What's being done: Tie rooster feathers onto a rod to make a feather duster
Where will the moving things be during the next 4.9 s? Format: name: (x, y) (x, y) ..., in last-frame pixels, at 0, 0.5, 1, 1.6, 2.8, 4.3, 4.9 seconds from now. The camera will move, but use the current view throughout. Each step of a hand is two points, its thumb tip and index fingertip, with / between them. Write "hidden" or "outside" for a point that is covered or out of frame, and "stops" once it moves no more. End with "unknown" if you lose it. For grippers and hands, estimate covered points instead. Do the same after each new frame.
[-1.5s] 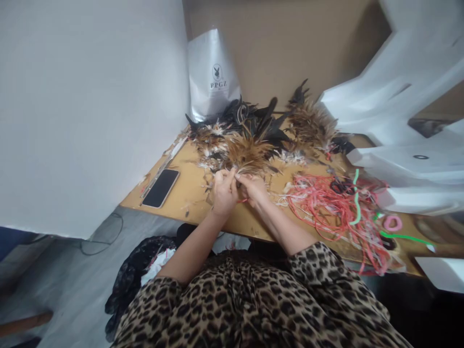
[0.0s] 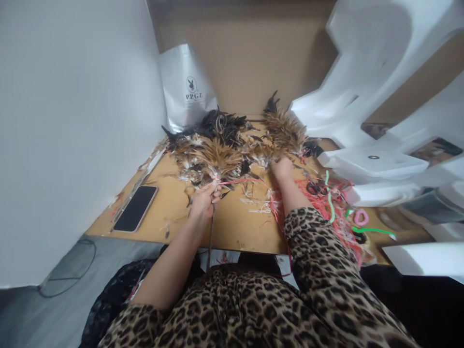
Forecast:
feather duster on a rod: (219, 161) (224, 149) (228, 145) (227, 144) (226, 154) (196, 151) (223, 145)
red plastic binding string: (246, 179) (243, 173) (249, 171) hidden (242, 188) (255, 181) (244, 186)
small brown feather tuft: hidden (273, 156) (276, 150) (229, 157) hidden hidden hidden
left hand: (220, 181)/(218, 184) (225, 169)/(223, 173) (230, 165)/(228, 169) (227, 168)/(228, 173) (217, 173)/(221, 168) (177, 175)/(179, 176) (218, 172)/(215, 174)
right hand: (274, 162)/(276, 163) (282, 167)/(284, 167) (281, 149)/(283, 155) (229, 171)/(234, 172) (222, 175)/(223, 179) (253, 186)/(254, 182) unknown

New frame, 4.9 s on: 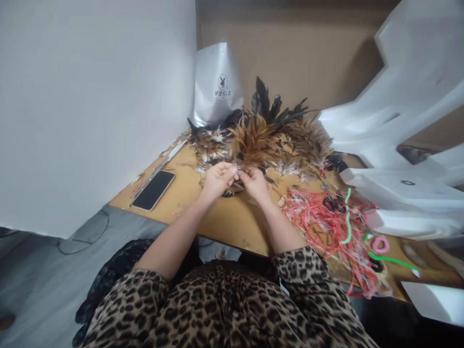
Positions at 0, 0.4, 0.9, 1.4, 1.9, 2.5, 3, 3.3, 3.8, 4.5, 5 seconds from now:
feather duster on a rod: (250, 143) (248, 151) (246, 155) (248, 151) (244, 151) (247, 156) (245, 152) (245, 153) (242, 149) (245, 151) (247, 154)
red plastic binding string: (261, 187) (253, 188) (248, 185) (248, 179) (246, 179) (248, 181) (248, 179) (247, 180) (263, 179) (262, 179) (246, 174)
small brown feather tuft: hidden hidden hidden hidden hidden hidden hidden hidden (287, 161) (284, 158) (251, 169)

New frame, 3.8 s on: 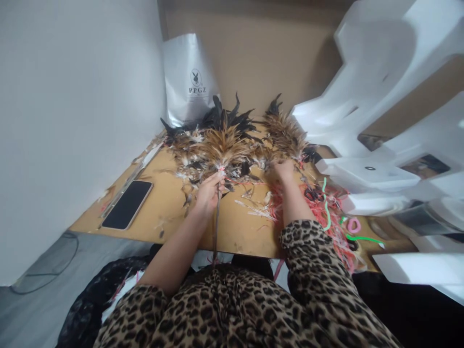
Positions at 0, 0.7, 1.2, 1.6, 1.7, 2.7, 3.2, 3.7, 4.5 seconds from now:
feather duster on a rod: (223, 150) (226, 152) (228, 156) (236, 162) (237, 162) (233, 157) (226, 158) (236, 162) (223, 157)
red plastic binding string: (248, 180) (247, 179) (230, 176) hidden hidden hidden (229, 187) (230, 184) (264, 187)
small brown feather tuft: (268, 158) (266, 156) (235, 171) (236, 170) (236, 170) hidden hidden hidden hidden
left hand: (225, 174)/(222, 173) (228, 174)/(225, 174) (229, 177)/(226, 176) (231, 180)/(233, 183) (232, 181)/(233, 182) (229, 180)/(225, 178) (223, 180)/(219, 177) (217, 188)/(218, 177) (199, 185)/(198, 182)
right hand: (272, 164)/(270, 167) (266, 160)/(272, 164) (234, 180)/(239, 186) (230, 178)/(235, 183) (229, 179)/(234, 182) (227, 182)/(229, 178) (222, 186)/(223, 190) (228, 181)/(227, 183) (251, 176)/(254, 180)

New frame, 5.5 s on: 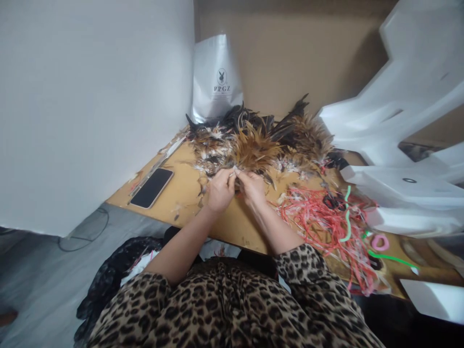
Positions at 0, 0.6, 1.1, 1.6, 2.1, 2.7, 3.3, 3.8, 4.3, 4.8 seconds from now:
feather duster on a rod: (251, 152) (248, 150) (238, 152) (236, 153) (241, 152) (240, 153) (236, 151) (236, 152) (236, 152) (242, 154)
red plastic binding string: (243, 178) (245, 180) (239, 180) (238, 180) (242, 180) (245, 177) (265, 177) (263, 178) (236, 175) hidden
brown and black feather tuft: hidden hidden hidden hidden hidden hidden (281, 156) (285, 151) (245, 166) (242, 166)
left hand: (235, 175)/(238, 173) (240, 181)/(245, 185) (239, 176)/(239, 185) (239, 178)/(238, 184) (239, 177)/(240, 178) (241, 179)/(238, 180) (238, 178)/(235, 181) (239, 178)/(236, 179) (238, 178)/(239, 177) (240, 178)/(242, 180)
right hand: (235, 169)/(241, 177) (243, 178)/(248, 184) (237, 177)/(238, 181) (236, 177)/(237, 180) (238, 176)/(240, 181) (247, 175)/(250, 182) (280, 165)/(284, 163) (282, 162)/(285, 163) (243, 176)/(249, 180) (240, 177)/(244, 179)

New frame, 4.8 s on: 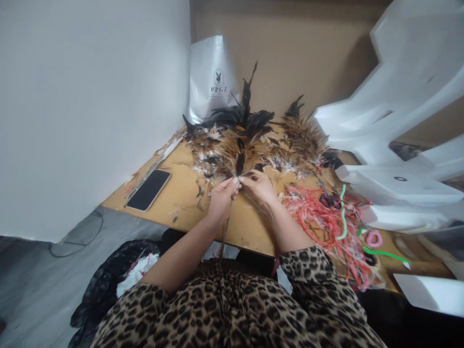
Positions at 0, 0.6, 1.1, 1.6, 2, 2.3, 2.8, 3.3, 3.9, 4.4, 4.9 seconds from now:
feather duster on a rod: (240, 155) (238, 155) (233, 154) (237, 152) (246, 155) (244, 156) (239, 158) (235, 159) (236, 163) (230, 157) (227, 158)
red plastic binding string: hidden hidden (235, 182) (234, 182) (238, 181) (238, 182) (237, 183) (235, 185) (234, 187) (249, 188) (247, 187)
left hand: (239, 179)/(240, 181) (236, 179)/(236, 181) (231, 177)/(229, 178) unknown
right hand: (239, 178)/(243, 179) (236, 180)/(238, 180) (231, 185)/(230, 190) (231, 182)/(228, 187) (233, 180)/(233, 187) (233, 179)/(236, 184) (233, 181)/(235, 186) (230, 183)/(232, 189) (231, 187)/(231, 193) (276, 165)/(275, 166) (280, 162)/(280, 164)

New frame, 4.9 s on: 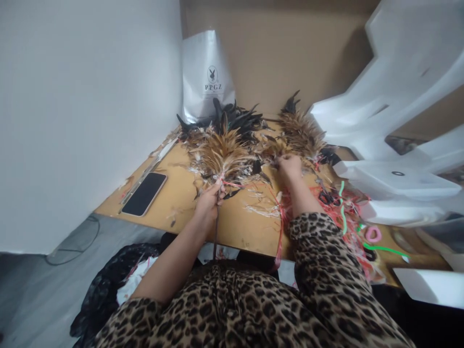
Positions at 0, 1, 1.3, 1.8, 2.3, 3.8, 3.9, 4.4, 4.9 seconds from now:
feather duster on a rod: (223, 159) (231, 159) (233, 159) (233, 160) (233, 162) (236, 164) (235, 164) (232, 163) (230, 162)
red plastic binding string: (245, 189) hidden hidden hidden (231, 192) (235, 192) (234, 192) (233, 190) (229, 190)
small brown feather tuft: (276, 152) (235, 174) (235, 174) (232, 175) hidden hidden hidden hidden hidden
left hand: (224, 179)/(222, 184) (230, 185)/(231, 187) (229, 185)/(232, 189) (231, 187)/(231, 196) (225, 187)/(227, 191) (230, 188)/(236, 201) (228, 188)/(233, 199) (228, 189)/(230, 199) unknown
right hand: (278, 160)/(278, 163) (231, 184)/(235, 185) (231, 185)/(235, 186) (230, 184)/(236, 188) (227, 190)/(230, 196) (232, 190)/(235, 199) (231, 190)/(232, 197) (228, 190)/(230, 197) (225, 190)/(227, 196)

